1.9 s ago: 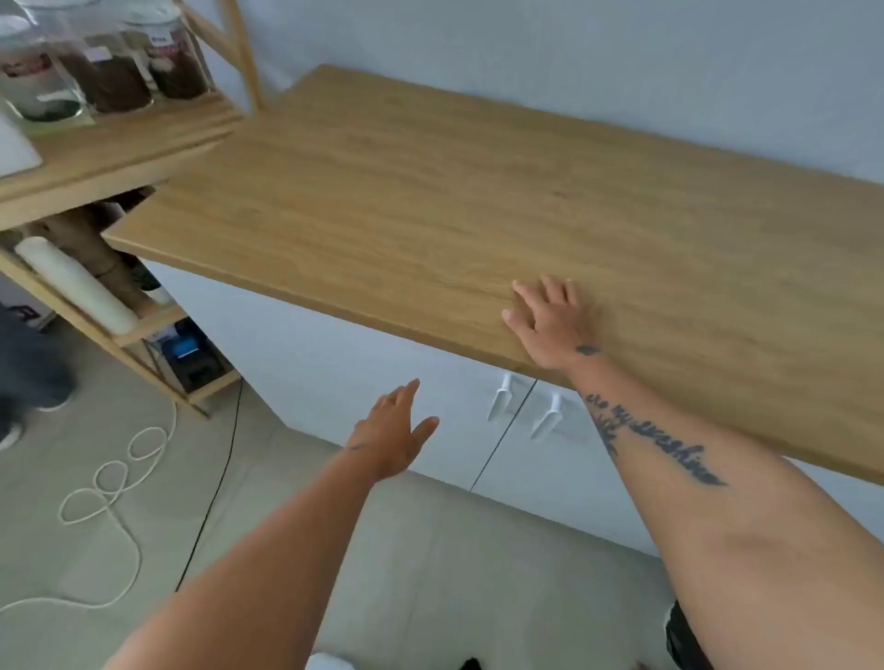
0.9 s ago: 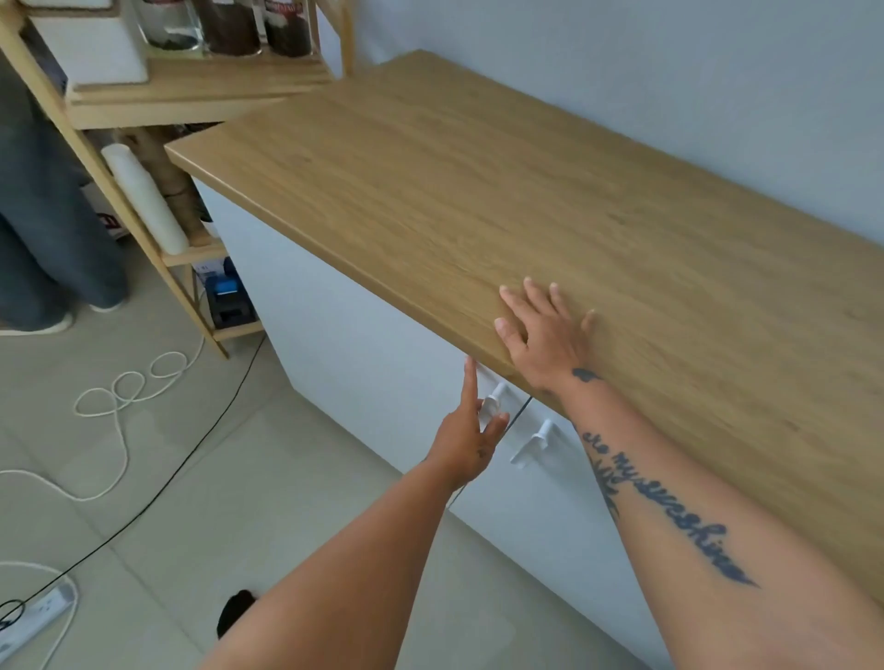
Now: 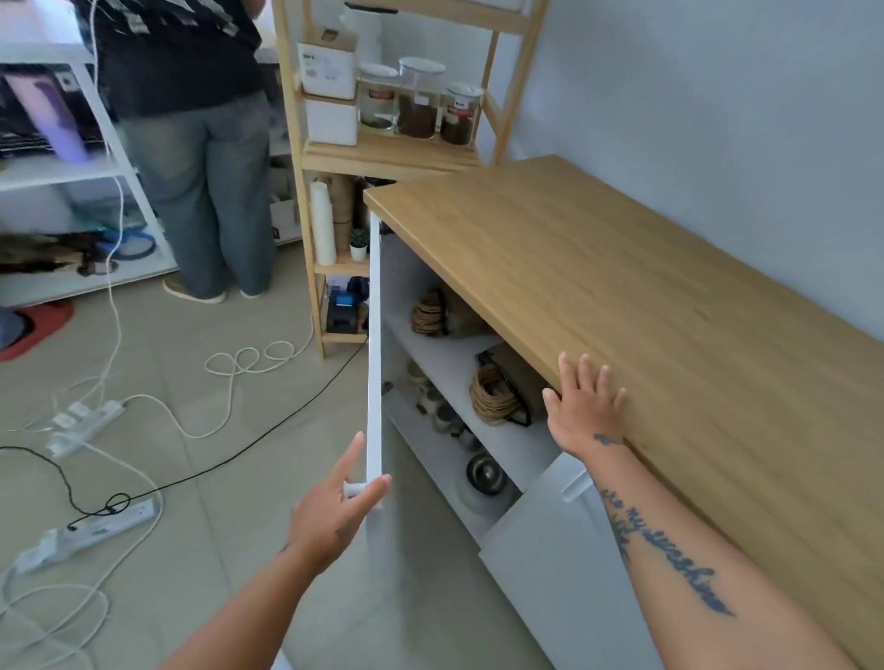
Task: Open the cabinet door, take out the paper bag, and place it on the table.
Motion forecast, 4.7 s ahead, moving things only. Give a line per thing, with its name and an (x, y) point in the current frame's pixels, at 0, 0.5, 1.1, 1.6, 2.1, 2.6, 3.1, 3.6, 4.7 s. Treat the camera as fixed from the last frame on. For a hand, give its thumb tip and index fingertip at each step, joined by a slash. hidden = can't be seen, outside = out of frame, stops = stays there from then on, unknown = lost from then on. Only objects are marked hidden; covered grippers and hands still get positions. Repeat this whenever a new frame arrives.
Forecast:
white cabinet door: (376, 394) (324, 405) (300, 389) (273, 389) (334, 332) stops
left hand: (385, 476)/(365, 423) (250, 459)/(250, 417) (207, 445)/(147, 390) (170, 416)/(101, 361) (244, 372)/(256, 334) (292, 363)/(316, 335) (332, 343)/(352, 323) (393, 348)/(420, 335) (493, 345)/(501, 336)
right hand: (550, 386)/(567, 353) (522, 392)/(562, 361) (508, 391)/(557, 361) (504, 395)/(555, 362) (457, 409)/(486, 392) (417, 427)/(444, 416) (448, 401)/(473, 395) (454, 413)/(485, 412) (541, 401)/(560, 402)

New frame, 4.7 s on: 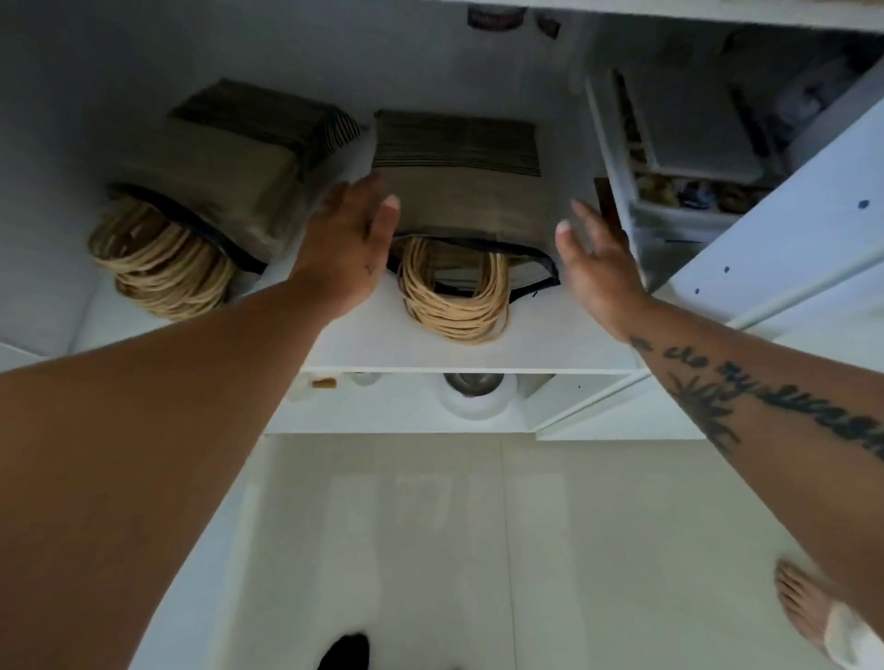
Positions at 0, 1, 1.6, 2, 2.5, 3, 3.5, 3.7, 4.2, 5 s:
wide striped package of paper bags: (460, 207) (448, 332) (449, 369) (473, 492) outside hidden hidden hidden hidden outside
left hand: (387, 195)/(374, 166) (429, 381)/(408, 329) (413, 432)/(381, 330) (424, 582)/(388, 433) outside/(562, 595) unknown
right hand: (557, 218)/(570, 192) (514, 388)/(534, 330) (513, 438)/(540, 364) (554, 588)/(575, 481) outside unknown

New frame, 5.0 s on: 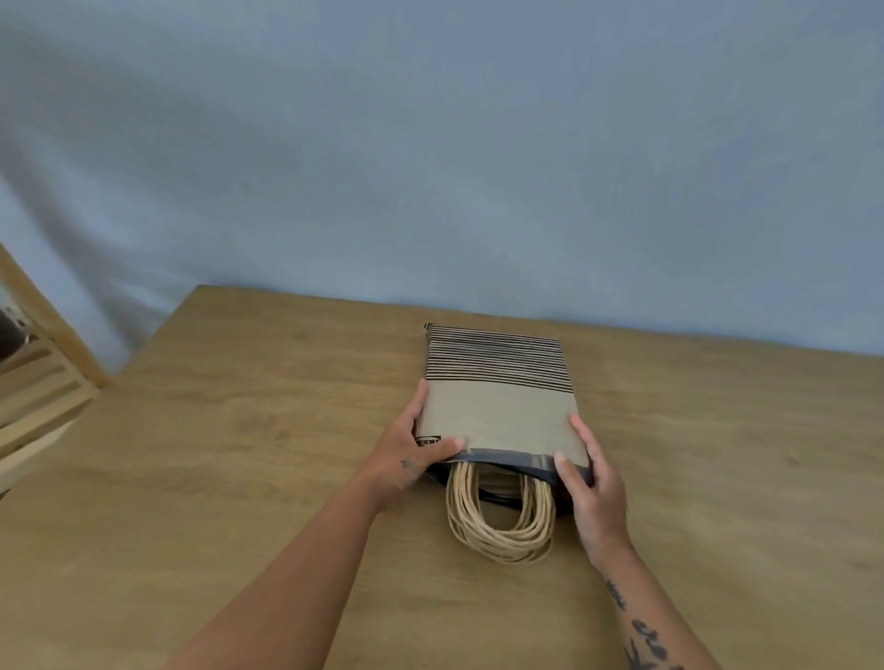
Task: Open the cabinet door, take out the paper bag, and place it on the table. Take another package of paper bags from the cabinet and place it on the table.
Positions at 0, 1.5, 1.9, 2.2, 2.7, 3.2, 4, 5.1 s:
thick striped package of paper bags: outside outside outside outside outside (211, 639) outside outside
left hand: (469, 441)/(427, 378) outside outside outside outside outside/(126, 657) outside outside
right hand: (553, 452)/(566, 414) outside outside outside outside (205, 666)/(254, 611) outside outside

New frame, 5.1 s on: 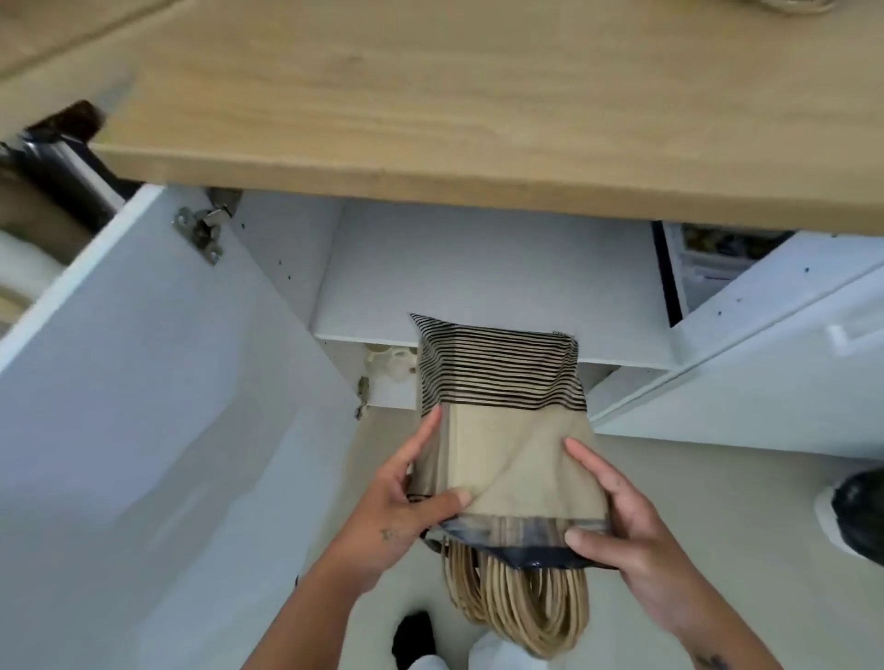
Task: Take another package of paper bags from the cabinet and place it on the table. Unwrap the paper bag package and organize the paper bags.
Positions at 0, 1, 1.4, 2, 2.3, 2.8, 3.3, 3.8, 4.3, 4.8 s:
thick striped package of paper bags: (504, 449) (821, 42) outside outside outside outside outside outside outside outside
left hand: (476, 500)/(446, 400) (723, 140)/outside outside outside outside outside outside outside outside outside
right hand: (563, 559)/(555, 446) outside outside outside outside outside outside outside outside outside

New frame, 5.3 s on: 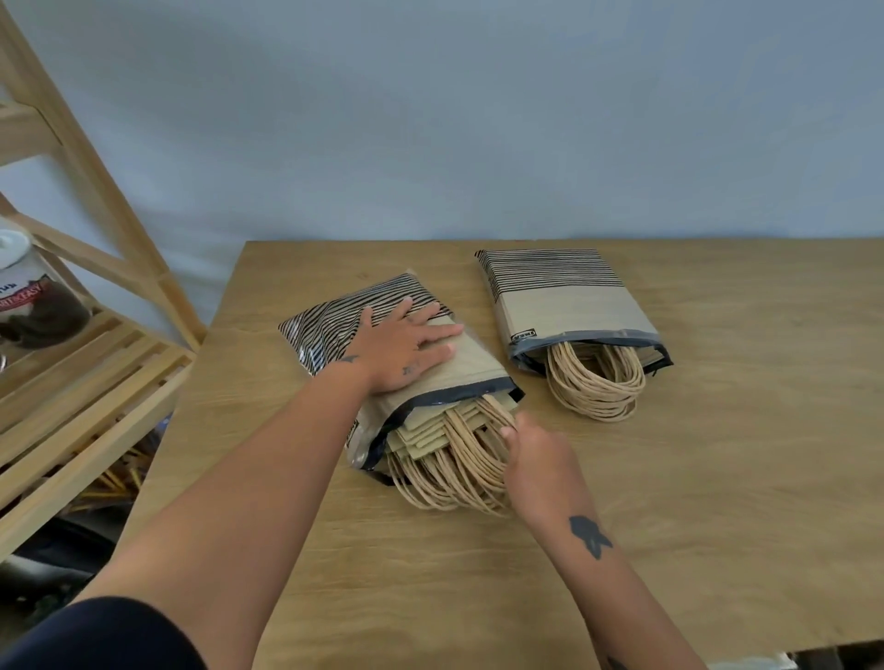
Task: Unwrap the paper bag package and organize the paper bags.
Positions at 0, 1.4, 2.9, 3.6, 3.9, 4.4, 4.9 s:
thick striped package of paper bags: (403, 362) (398, 365) (395, 365) (391, 314) (396, 288) (400, 295) (394, 305)
stack of brown paper bags: (449, 421) (457, 428) (456, 478) (426, 398) (419, 354) (440, 411) (436, 426)
left hand: (455, 344)/(463, 321) (443, 358)/(437, 324) (423, 352)/(414, 313) (384, 330)/(368, 299) (388, 296)/(373, 269) (382, 302)/(369, 277) (430, 433)/(376, 363)
right hand: (509, 421)/(510, 445) (506, 449)/(526, 382) (486, 464)/(482, 451) (434, 363)/(460, 363) (431, 335)/(442, 338) (459, 421)/(465, 414) (457, 455)/(466, 437)

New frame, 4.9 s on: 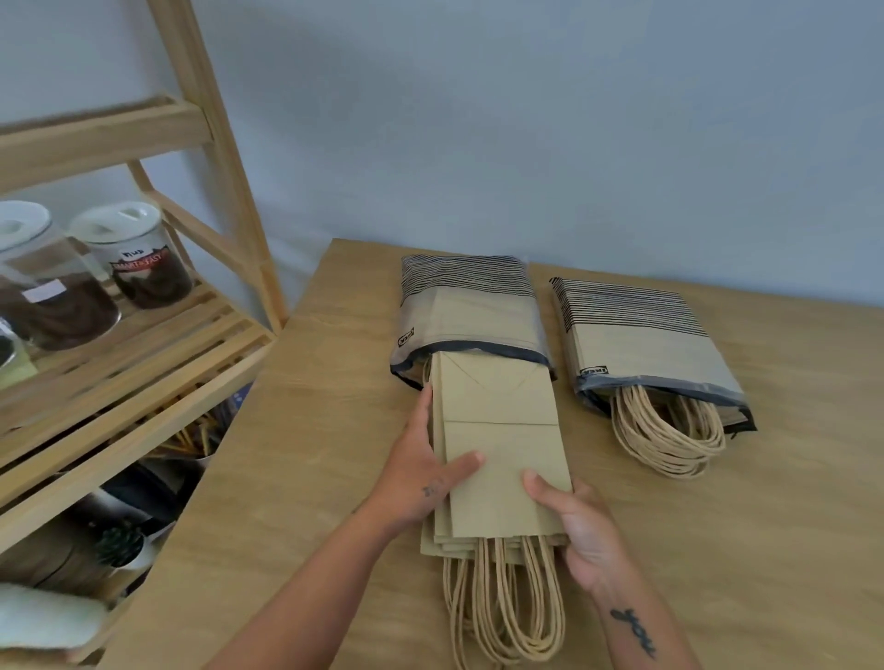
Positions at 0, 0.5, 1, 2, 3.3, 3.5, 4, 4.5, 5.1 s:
stack of brown paper bags: (497, 449) (483, 471) (459, 506) (348, 471) (326, 480) (324, 476) (333, 475) (319, 479) (315, 482)
left hand: (490, 454)/(447, 375) (468, 481)/(418, 400) (444, 539)/(389, 431) (328, 480)/(318, 433) (341, 471)/(293, 418) (335, 471)/(284, 419) (314, 468)/(272, 421) (316, 475)/(283, 422) (325, 486)/(274, 419)
right hand: (516, 483)/(523, 465) (492, 505)/(522, 458) (467, 579)/(511, 458) (360, 434)/(363, 390) (356, 490)/(351, 473) (365, 485)/(352, 456) (386, 464)/(354, 439) (348, 492)/(336, 445) (374, 473)/(325, 428)

